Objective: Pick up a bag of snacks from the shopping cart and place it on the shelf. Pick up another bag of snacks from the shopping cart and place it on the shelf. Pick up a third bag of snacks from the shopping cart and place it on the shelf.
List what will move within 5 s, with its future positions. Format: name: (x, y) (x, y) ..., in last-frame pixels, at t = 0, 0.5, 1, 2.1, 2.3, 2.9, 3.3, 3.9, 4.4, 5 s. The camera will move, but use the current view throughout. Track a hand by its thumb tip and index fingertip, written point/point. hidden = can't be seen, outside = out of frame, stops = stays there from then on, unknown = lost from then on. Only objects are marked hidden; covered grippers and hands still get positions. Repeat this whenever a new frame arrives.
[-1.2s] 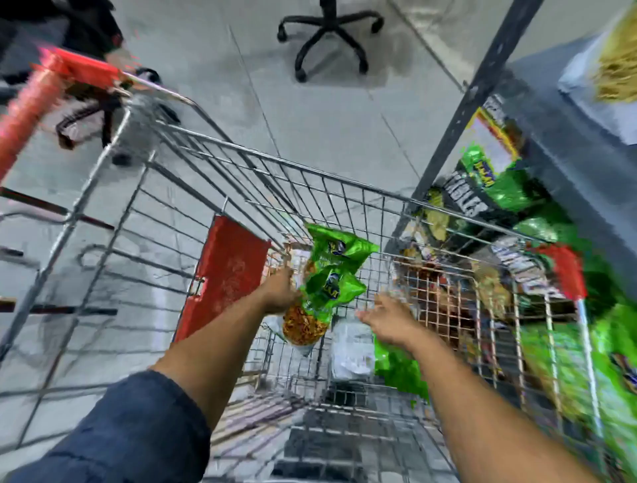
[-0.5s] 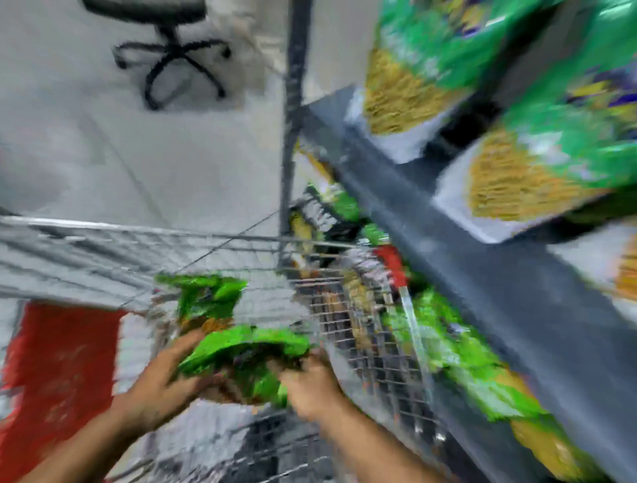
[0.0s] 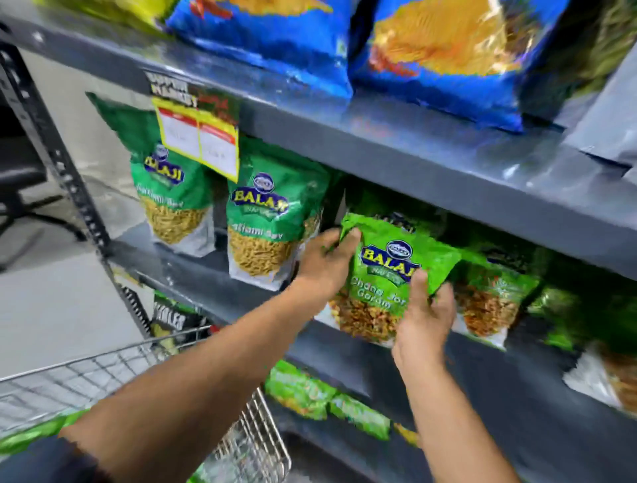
green Balaji Chana Jor Garam snack bag: (383, 282) (376, 266) (373, 265) hidden hidden (365, 266) stops
green Balaji Chana Jor Garam snack bag: (35, 432) (35, 432) (35, 432) (35, 432) (38, 455) (115, 388) (479, 350) (497, 315) hidden hidden
left hand: (356, 237)/(350, 261) (360, 209)/(358, 220) (352, 197)/(352, 200) outside/(5, 476) outside/(40, 478) (134, 431)/(146, 394) (460, 307)/(454, 302) (462, 250)/(467, 253) (260, 364)/(267, 362) outside
right hand: (419, 273)/(416, 268) (412, 245)/(406, 252) (427, 227)/(417, 247) (85, 478)/(104, 441) outside/(90, 459) (184, 428)/(187, 413) (478, 395)/(486, 373) (498, 353)/(498, 338) (388, 370)/(398, 344) outside

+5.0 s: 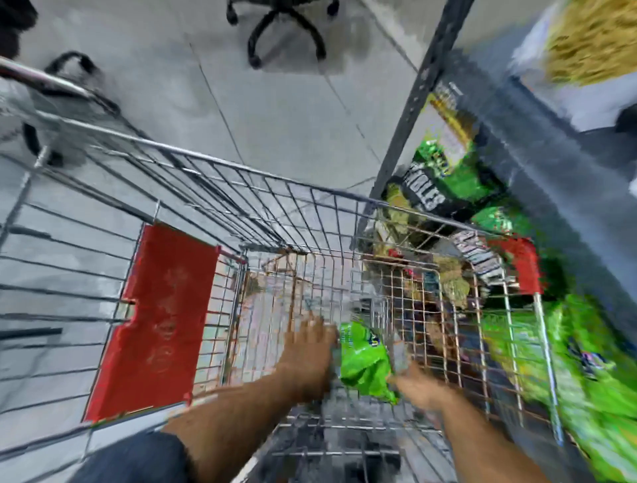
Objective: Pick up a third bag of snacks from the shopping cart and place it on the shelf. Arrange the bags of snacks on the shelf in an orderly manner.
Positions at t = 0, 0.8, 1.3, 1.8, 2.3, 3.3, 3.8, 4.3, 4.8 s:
green Balaji Chana Jor Garam snack bag: (353, 361) outside hidden hidden hidden hidden hidden hidden hidden
left hand: (331, 368)/(328, 320) outside unknown
right hand: (386, 377)/(398, 378) outside unknown

